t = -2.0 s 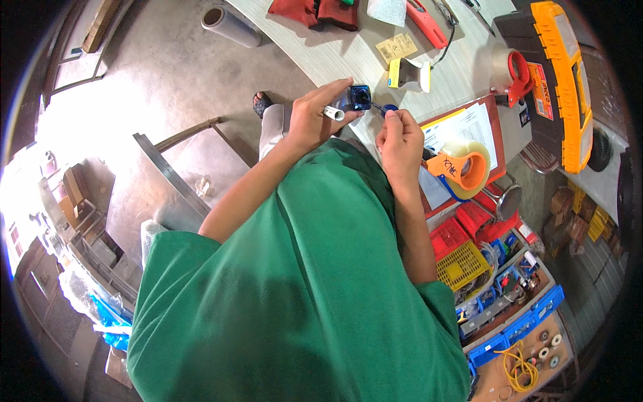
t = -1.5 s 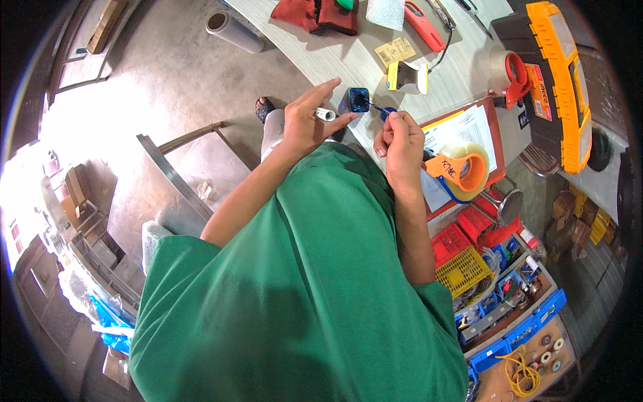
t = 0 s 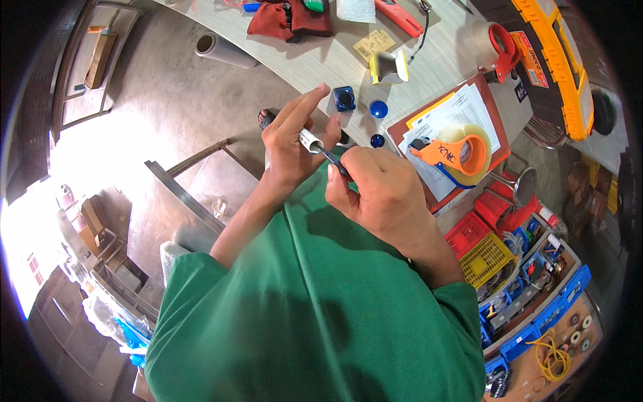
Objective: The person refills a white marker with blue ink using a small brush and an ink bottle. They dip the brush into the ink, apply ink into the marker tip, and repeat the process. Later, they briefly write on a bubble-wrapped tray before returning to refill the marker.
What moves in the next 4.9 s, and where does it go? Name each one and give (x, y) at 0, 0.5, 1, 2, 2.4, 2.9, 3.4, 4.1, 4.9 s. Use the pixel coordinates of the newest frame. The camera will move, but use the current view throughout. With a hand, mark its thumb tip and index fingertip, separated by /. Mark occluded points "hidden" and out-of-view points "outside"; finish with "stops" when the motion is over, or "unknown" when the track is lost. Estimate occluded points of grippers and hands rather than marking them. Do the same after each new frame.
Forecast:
white marker: (309, 141) (312, 143) (319, 153) (331, 157) (335, 157) (339, 154) (335, 152) stops
thin blue ink applicator brush: (337, 163) (331, 163) (331, 163) (339, 164) (341, 166) (351, 171) (346, 168) (341, 170) (340, 170)
left hand: (333, 120)/(325, 85) (337, 123)/(331, 93) (345, 133)/(346, 119) (356, 145)/(357, 134) (358, 147)/(360, 133) (363, 158)/(365, 133) (360, 153)/(362, 132) stops
right hand: (330, 171)/(350, 174) (328, 170)/(348, 172) (337, 171)/(351, 167) (345, 177)/(356, 173) (345, 177)/(363, 176) (349, 177)/(365, 175) (346, 172)/(358, 165) (352, 181)/(362, 182) (353, 177)/(365, 180)

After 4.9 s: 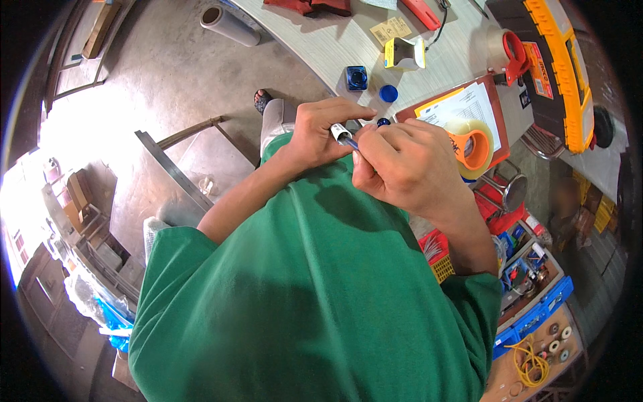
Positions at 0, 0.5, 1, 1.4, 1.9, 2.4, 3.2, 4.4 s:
white marker: (340, 132) (342, 133) (313, 112) (243, 116) (260, 113) (262, 126) (259, 125) (239, 123)
thin blue ink applicator brush: (353, 144) (354, 144) (382, 117) (403, 84) (383, 85) (375, 94) (379, 99) (346, 137)
left hand: (366, 134)/(372, 112) (369, 133)/(373, 115) (345, 91)/(358, 91) (201, 85)/(275, 73) (213, 84)/(288, 79) (221, 98)/(294, 95) (221, 96)/(289, 91) (179, 81)/(255, 92)
right hand: (365, 153)/(379, 157) (367, 156)/(375, 153) (394, 130)/(404, 136) (419, 95)/(392, 103) (400, 98)/(381, 114) (393, 106)/(378, 123) (399, 113)/(379, 129) (368, 146)/(348, 150)

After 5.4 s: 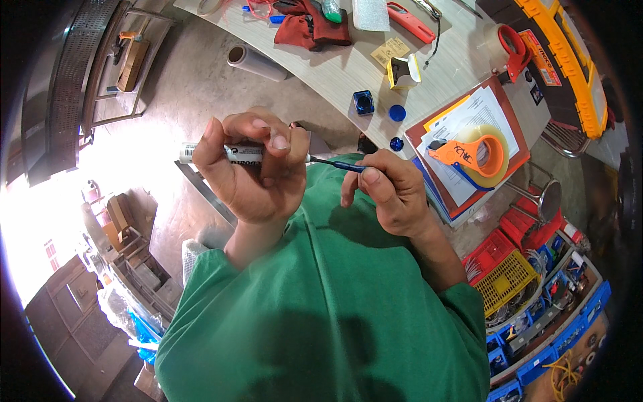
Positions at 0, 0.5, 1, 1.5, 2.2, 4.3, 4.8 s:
white marker: (243, 155) (241, 153) (238, 153) (240, 155) (250, 162) (253, 165) (276, 111)
thin blue ink applicator brush: (346, 166) (346, 165) (346, 163) (345, 167) (375, 127) (397, 110) (426, 111)
left hand: (197, 125)/(250, 137) (194, 124)/(248, 136) (188, 122)/(243, 134) (188, 124)/(242, 135) (197, 142)/(266, 142) (206, 145)/(278, 133) (263, 88)/(301, 83)
right hand: (364, 171)/(354, 183) (362, 171)/(354, 179) (363, 168)/(352, 176) (367, 170)/(357, 183) (398, 136)/(373, 153) (412, 120)/(398, 138) (441, 126)/(424, 141)

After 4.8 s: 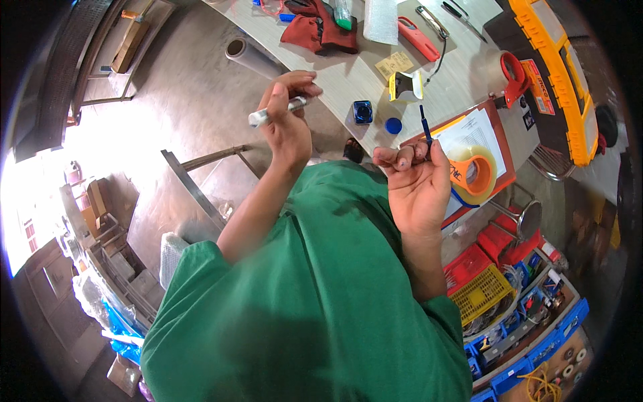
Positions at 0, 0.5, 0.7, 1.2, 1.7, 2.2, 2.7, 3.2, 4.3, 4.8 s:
white marker: (278, 111) (306, 93) (308, 95) (307, 96) (305, 95) (309, 100) (279, 112) (312, 137) (321, 146) (328, 145)
thin blue ink applicator brush: (426, 129) (424, 134) (422, 132) (421, 131) (423, 132) (421, 129) (409, 118) (392, 131) (372, 110) (371, 110)
left hand: (269, 86)/(306, 86) (307, 75)/(317, 93) (313, 77)/(319, 96) (314, 78)/(318, 96) (318, 83)/(321, 99) (325, 87)/(322, 98) (283, 91)/(293, 111) (332, 120)/(323, 131) (343, 134)/(326, 138) (347, 131)/(329, 136)
right hand: (438, 143)/(421, 156) (438, 149)/(422, 160) (437, 146)/(420, 158) (436, 146)/(419, 157) (437, 147)/(421, 158) (436, 144)/(419, 154) (424, 131)/(408, 142) (387, 132)/(393, 143) (370, 110)/(383, 114) (371, 113)/(382, 116)

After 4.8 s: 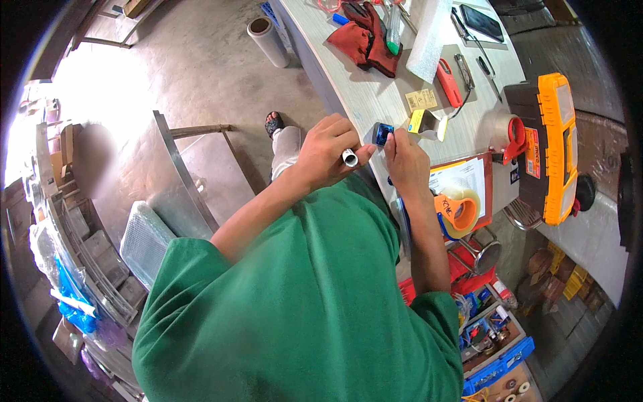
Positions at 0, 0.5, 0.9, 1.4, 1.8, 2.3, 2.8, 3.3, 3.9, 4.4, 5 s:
white marker: (350, 158) (342, 153) (336, 153) (337, 154) (338, 154) (338, 154) (339, 153) (339, 155) (347, 160) (360, 161) (359, 174)
thin blue ink applicator brush: (389, 134) (391, 135) (391, 135) (390, 135) (391, 134) (391, 133) (392, 133) (393, 133) (410, 145) (418, 172) (385, 192)
left hand: (371, 150)/(352, 150) (365, 146)/(344, 149) (359, 145)/(340, 146) (360, 147)/(340, 149) (359, 148)/(339, 149) (360, 148)/(339, 150) (361, 149)/(339, 150) (360, 150)/(338, 151) (367, 155)/(347, 155) (379, 156)/(358, 156) (381, 164)/(362, 165)
right hand: (388, 137)/(396, 142) (390, 139)/(397, 143) (391, 138)/(396, 142) (391, 139)/(396, 144) (388, 139)/(396, 145) (389, 136)/(397, 142) (390, 136)/(397, 142) (390, 135)/(397, 141) (415, 142)/(408, 154) (434, 172)/(420, 182) (380, 196)/(392, 197)

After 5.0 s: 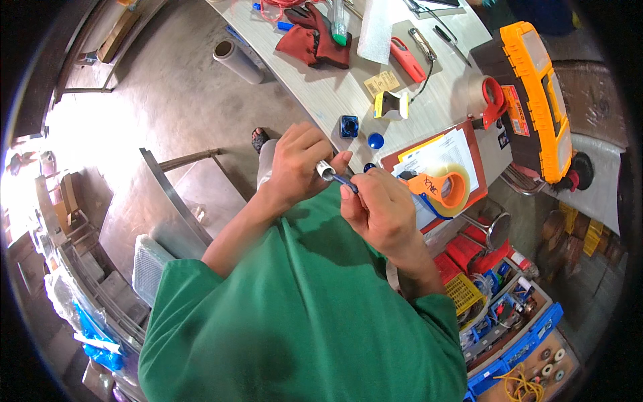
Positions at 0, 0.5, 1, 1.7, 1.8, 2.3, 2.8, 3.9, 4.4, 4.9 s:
white marker: (325, 170) (325, 172) (326, 173) (338, 185) stops
thin blue ink applicator brush: (345, 182) (340, 185) (340, 186) (343, 199) (343, 201) (344, 201) (343, 203) (344, 200) stops
left hand: (345, 155)/(326, 160) (349, 156)/(324, 163) (350, 161)/(327, 164) (360, 188)/(338, 180) (360, 188)/(339, 181) (364, 194)/(338, 182) (360, 188)/(336, 180) stops
right hand: (341, 187)/(353, 185) (340, 189)/(353, 191) (342, 192)/(356, 198) (345, 206)/(360, 209) (348, 209)/(362, 210) (343, 214)/(360, 221) (341, 214)/(366, 217) (339, 209)/(363, 209) stops

